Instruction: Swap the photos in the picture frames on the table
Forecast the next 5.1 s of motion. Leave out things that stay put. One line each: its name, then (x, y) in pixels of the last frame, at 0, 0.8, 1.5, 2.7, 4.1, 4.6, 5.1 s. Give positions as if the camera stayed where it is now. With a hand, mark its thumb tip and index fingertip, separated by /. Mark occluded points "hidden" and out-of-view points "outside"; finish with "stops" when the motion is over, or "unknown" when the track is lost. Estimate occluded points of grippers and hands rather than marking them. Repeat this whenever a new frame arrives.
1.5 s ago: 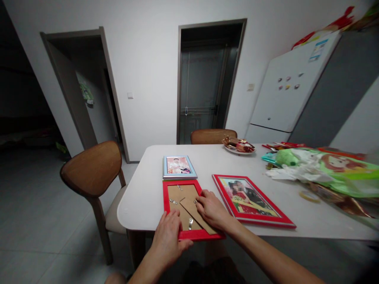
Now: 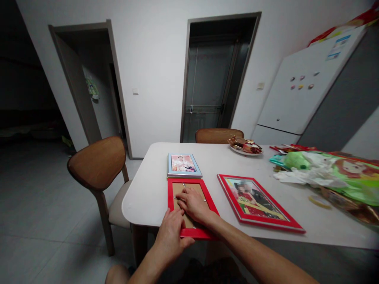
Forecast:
red picture frame with purple photo: (189, 207) (190, 212) (191, 212) (194, 209) (200, 199) (239, 184) (261, 197)
left hand: (192, 245)/(189, 228) (191, 249)/(189, 237) (189, 249)/(187, 237) (192, 245)/(196, 223) (204, 233)/(202, 225) (235, 198)/(217, 185) (250, 223)/(249, 205)
right hand: (180, 201)/(177, 200) (175, 203)/(174, 203) (180, 195)/(178, 193) (204, 189)/(200, 190) (213, 198)/(204, 198) (251, 191)/(248, 182) (278, 199)/(271, 190)

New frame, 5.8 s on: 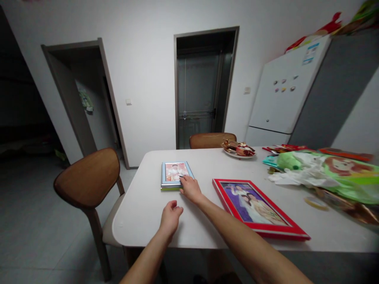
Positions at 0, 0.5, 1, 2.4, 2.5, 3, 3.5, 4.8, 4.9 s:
light blue picture frame: (177, 173) (173, 189) (192, 218) (185, 225) (183, 224) (183, 224) (182, 223) (184, 227) (184, 227)
larger brown backing board with stand: hidden hidden (191, 219) (184, 225) (182, 224) (181, 223) (180, 224) (179, 219) (177, 217)
pink portrait photo with cream back: (177, 173) (173, 188) hidden hidden hidden hidden hidden hidden hidden
left hand: (183, 207)/(179, 201) (170, 199)/(169, 193) (196, 254)/(205, 235) (183, 265)/(183, 245) (181, 264)/(182, 244) (181, 264)/(183, 246) (181, 264)/(182, 252) (172, 238)/(167, 220) (168, 227)/(162, 213)
right hand: (180, 185)/(180, 179) (178, 215)/(174, 205) (207, 217)/(198, 210) (195, 218)/(190, 210) (191, 237)/(184, 233) (180, 234)/(176, 230) (170, 219)/(169, 219) (184, 219)/(181, 210) (181, 217)/(179, 208)

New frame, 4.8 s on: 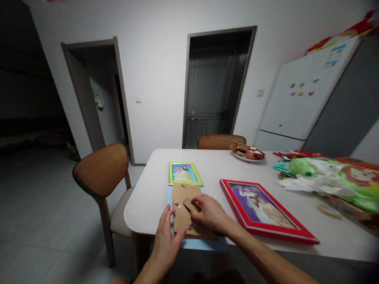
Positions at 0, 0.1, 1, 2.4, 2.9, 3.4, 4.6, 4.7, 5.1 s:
larger brown backing board with stand: (189, 211) (188, 208) (150, 212) (147, 210) (147, 210) (147, 210) (149, 209) (149, 208) (171, 206)
pink portrait photo with cream back: hidden hidden (196, 212) (167, 215) (173, 193) (195, 209) stops
left hand: (182, 228)/(177, 211) (179, 217)/(172, 204) (153, 212)/(151, 199) (158, 240)/(160, 222) (158, 216)/(161, 203) (174, 217)/(169, 204) (139, 233)/(140, 216) (139, 231)/(140, 218) (166, 229)/(166, 213)
right hand: (193, 212)/(190, 204) (191, 210)/(188, 201) (211, 205)/(209, 189) (207, 208)/(204, 198) (180, 195)/(181, 183) (207, 201)/(200, 189) (159, 226)/(162, 217) (151, 232)/(154, 217) (189, 223)/(182, 212)

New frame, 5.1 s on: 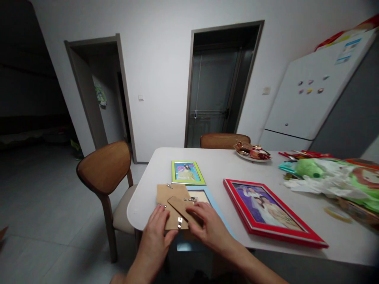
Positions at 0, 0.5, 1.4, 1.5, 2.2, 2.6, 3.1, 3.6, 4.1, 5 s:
larger brown backing board with stand: (175, 206) (198, 213) (196, 212) (196, 213) (198, 214) (198, 215) (196, 214) (196, 215) (193, 215) (196, 213)
left hand: (169, 228)/(169, 211) (193, 239)/(194, 227) (192, 248)/(193, 234) (192, 249)/(193, 234) (191, 247)/(190, 225) (190, 248)/(191, 227) (190, 250)/(190, 224) (190, 251)/(190, 228) (191, 254)/(189, 226) (187, 246)/(188, 228)
right hand: (192, 222)/(185, 211) (214, 229)/(207, 219) (208, 208)/(204, 208) (208, 206)/(204, 208) (212, 208)/(207, 210) (213, 210)/(209, 212) (182, 211)/(180, 215) (187, 200)/(186, 200) (186, 190)/(188, 185) (198, 242)/(191, 240)

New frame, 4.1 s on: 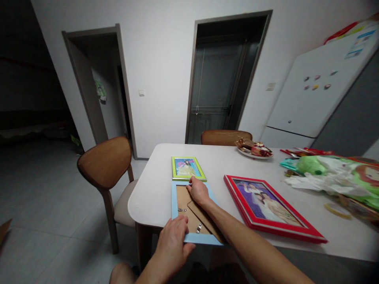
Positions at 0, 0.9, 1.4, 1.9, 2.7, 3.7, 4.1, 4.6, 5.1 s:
light blue picture frame: (195, 211) (194, 208) (203, 195) (253, 187) (268, 200) stops
lime green picture frame: (188, 168) (188, 168) (188, 168) (188, 168) (188, 168) (194, 203) (188, 191) (189, 203) (189, 202)
larger brown backing board with stand: (194, 210) (193, 207) (202, 194) hidden hidden hidden hidden hidden hidden
pink portrait photo with cream back: hidden hidden hidden (253, 186) (267, 198) stops
smaller brown backing board with stand: hidden hidden hidden hidden hidden hidden (191, 190) (188, 201) (189, 200)
blue photo of woman in yellow dress: (188, 168) (188, 168) (188, 168) (188, 168) (188, 168) (194, 202) hidden hidden hidden
left hand: (191, 247)/(189, 220) (187, 239)/(188, 222) (202, 227)/(203, 217) (239, 206)/(230, 187) (201, 203)/(198, 193) (201, 234)/(205, 218) (188, 202)/(182, 191) (175, 223)/(171, 207) (181, 229)/(184, 219)
right hand: (187, 185)/(188, 181) (198, 236)/(191, 233) (221, 205)/(211, 201) (269, 191)/(264, 180) (212, 186)/(208, 178) (225, 201)/(220, 193) (197, 208)/(196, 189) (198, 219)/(188, 210) (192, 217)/(186, 217)

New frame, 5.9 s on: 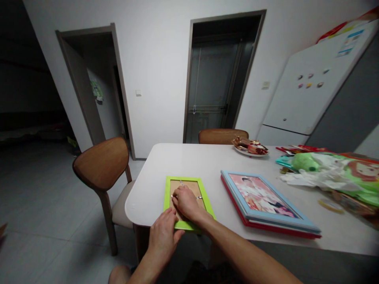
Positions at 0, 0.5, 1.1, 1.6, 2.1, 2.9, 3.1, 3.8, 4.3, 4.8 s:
lime green picture frame: (188, 202) (188, 205) (187, 204) (189, 204) (189, 202) (191, 204) (191, 200) (192, 200) (194, 199) (195, 203)
smaller brown backing board with stand: (187, 200) (187, 203) (187, 202) (188, 202) (188, 200) (174, 190) (152, 195) (146, 203) stops
blue photo of woman in yellow dress: hidden hidden hidden hidden hidden hidden (190, 199) (192, 198) (181, 184) (165, 200)
left hand: (179, 231)/(181, 219) (181, 234)/(182, 219) (180, 234)/(181, 214) (180, 233)/(182, 218) (180, 229)/(181, 214) (162, 196)/(161, 188) (143, 198)/(142, 192) (157, 207)/(156, 194) (181, 200)/(183, 187) (146, 213)/(144, 205)
right hand: (174, 196)/(174, 197) (181, 187)/(180, 189) (181, 188)/(178, 188) (203, 199)/(198, 197) (195, 199)/(194, 195) (188, 196)/(185, 186) (201, 197)/(201, 188) (212, 199)/(210, 183) (204, 196)/(209, 180) (214, 204)/(212, 193)

